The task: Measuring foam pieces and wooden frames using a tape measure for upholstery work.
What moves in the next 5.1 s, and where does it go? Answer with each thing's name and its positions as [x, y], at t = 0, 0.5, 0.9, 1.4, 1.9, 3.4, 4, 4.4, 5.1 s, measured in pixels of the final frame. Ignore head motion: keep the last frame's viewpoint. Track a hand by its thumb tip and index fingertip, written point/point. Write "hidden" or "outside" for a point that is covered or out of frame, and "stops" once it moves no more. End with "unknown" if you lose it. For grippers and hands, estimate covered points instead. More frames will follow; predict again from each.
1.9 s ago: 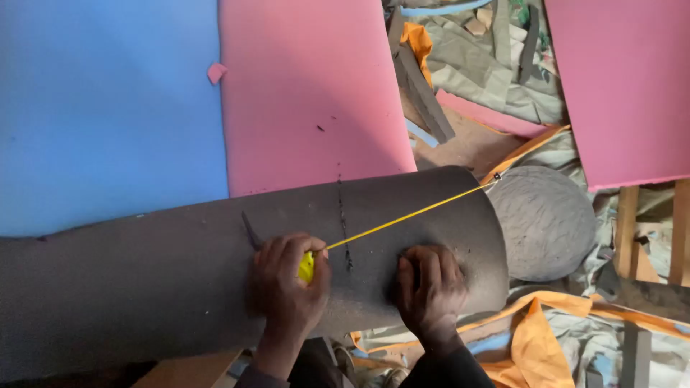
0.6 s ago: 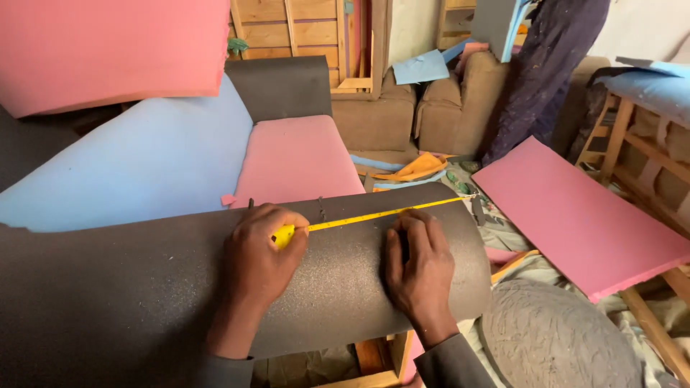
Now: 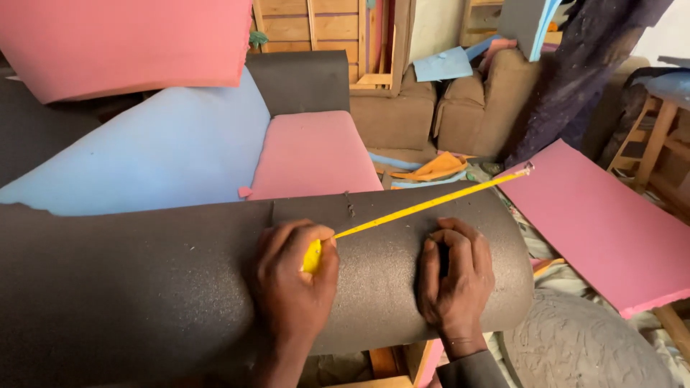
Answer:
yellow tape measure: [313, 255] [313, 251] [317, 237] [322, 239] [320, 236] [310, 204] [307, 196] [308, 197] [304, 211]
left hand: [327, 243]/[330, 241] [329, 252]/[332, 249] [329, 240]/[333, 241] [331, 242]/[334, 243] [327, 238]/[333, 239] [317, 206]/[323, 206] [312, 205]/[320, 199] [310, 205]/[319, 199] [315, 213]/[323, 215]
right hand: [431, 241]/[433, 240] [440, 244]/[442, 245] [463, 262]/[468, 262] [434, 255]/[441, 256] [361, 246]/[367, 246] [367, 250]/[374, 254] [364, 259]/[370, 257] [360, 267]/[367, 266] [386, 326]/[387, 327]

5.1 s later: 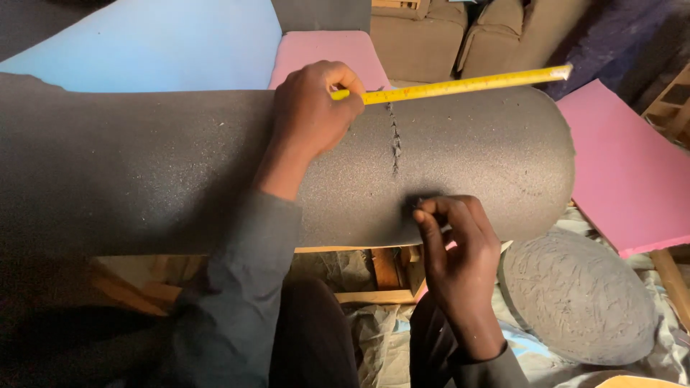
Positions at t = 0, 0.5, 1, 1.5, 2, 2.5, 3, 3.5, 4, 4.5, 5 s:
yellow tape measure: [341, 96] [360, 196] [363, 188] [369, 187] [373, 184] [373, 185] [354, 169] [353, 169] [353, 173] [376, 261] [381, 253]
left hand: [352, 99]/[361, 101] [376, 192]/[378, 194] [375, 188]/[383, 192] [377, 187]/[380, 183] [379, 185]/[378, 180] [381, 185]/[379, 182] [373, 167]/[372, 165] [371, 163]/[372, 160] [371, 166]/[373, 163] [384, 250]/[389, 254] [381, 248]/[389, 241]
right hand: [422, 213]/[423, 213] [495, 251]/[491, 253] [521, 209]/[520, 207] [488, 204]/[496, 208] [409, 182]/[415, 183] [410, 183]/[418, 186] [412, 163]/[420, 165] [406, 200]/[409, 202] [403, 198]/[408, 199] [502, 266]/[497, 264] [493, 257]/[490, 258]

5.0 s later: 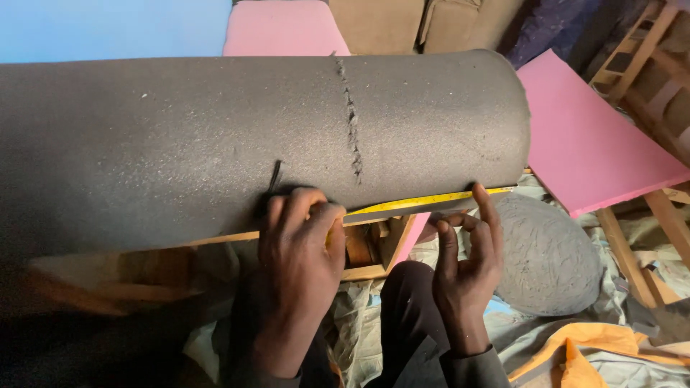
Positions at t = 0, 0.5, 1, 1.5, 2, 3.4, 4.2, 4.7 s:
yellow tape measure: [333, 227] [338, 216] [308, 208] [288, 177] [288, 181] [240, 138] [80, 81] [81, 81]
left hand: [333, 222]/[341, 214] [325, 215]/[331, 224] [318, 197]/[321, 197] [296, 165]/[297, 164] [296, 169]/[300, 167] [253, 135]/[260, 140] [119, 62]/[126, 55] [122, 68]/[128, 58]
right hand: [448, 223]/[446, 224] [368, 222]/[368, 222] [370, 218]/[368, 219] [370, 212]/[368, 219] [362, 224]/[361, 226] [388, 224]/[388, 221] [387, 58]/[390, 43] [384, 57]/[381, 46]

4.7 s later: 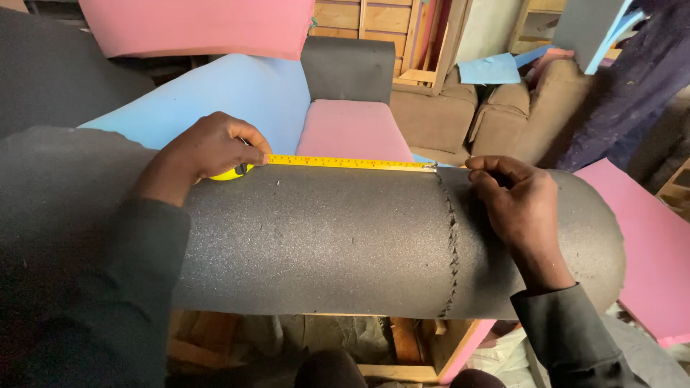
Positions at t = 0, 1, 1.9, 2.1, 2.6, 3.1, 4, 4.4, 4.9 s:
yellow tape measure: [233, 170] [239, 171] [241, 169] [244, 168] [243, 168] [233, 172] [228, 204] stops
left hand: [263, 164]/[267, 156] [267, 164]/[272, 156] [269, 160]/[273, 152] [267, 155]/[270, 148] [265, 152]/[265, 145] [253, 172]/[259, 169] [252, 208]/[259, 206] stops
right hand: [473, 173]/[471, 165] [302, 153]/[299, 153] [285, 169]/[283, 169] [289, 155]/[293, 157] [291, 155]/[292, 157] [373, 301]/[370, 314] [303, 246]/[304, 243] [287, 217]/[289, 215] [277, 231]/[281, 232]

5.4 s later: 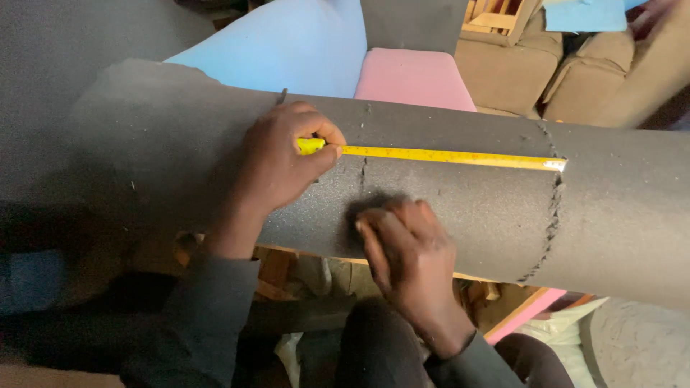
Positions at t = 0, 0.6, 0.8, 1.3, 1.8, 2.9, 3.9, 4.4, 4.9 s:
yellow tape measure: [310, 145] [296, 248] [295, 253] [312, 254] [313, 253] [304, 250] [302, 253] [389, 106] [378, 74]
left hand: [334, 151]/[339, 151] [320, 241]/[325, 243] [319, 245]/[323, 245] [330, 241]/[336, 240] [329, 238]/[336, 239] [325, 236]/[330, 241] [326, 244]/[331, 244] [402, 108]/[407, 113] [394, 78]/[392, 79]
right hand: [363, 223]/[363, 220] [498, 331]/[489, 327] [491, 332]/[486, 326] [489, 319]/[489, 314] [450, 322]/[450, 319] [360, 261]/[361, 259] [456, 297]/[453, 296] outside unknown

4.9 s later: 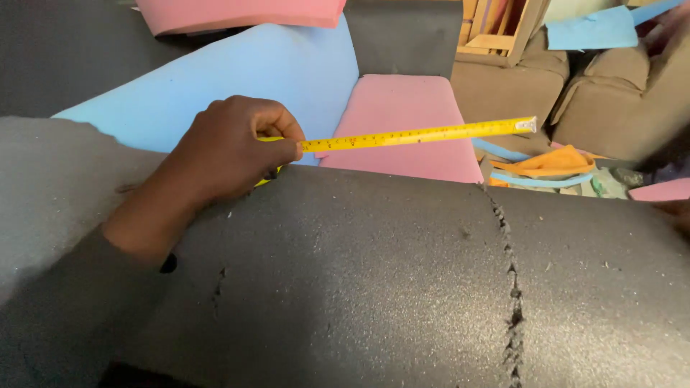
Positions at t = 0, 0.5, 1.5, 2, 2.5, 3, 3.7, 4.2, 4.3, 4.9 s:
yellow tape measure: [272, 151] [258, 159] [274, 144] [277, 134] [260, 149] [249, 172] [254, 181] [261, 171] [258, 167] [258, 159]
left hand: [294, 156]/[297, 153] [285, 159]/[289, 160] [280, 144]/[283, 128] [284, 137]/[285, 121] [270, 152]/[274, 150] [259, 174]/[263, 173] [260, 183]/[262, 181] [262, 174]/[260, 172] [261, 169]/[259, 167] [258, 158]/[260, 162]

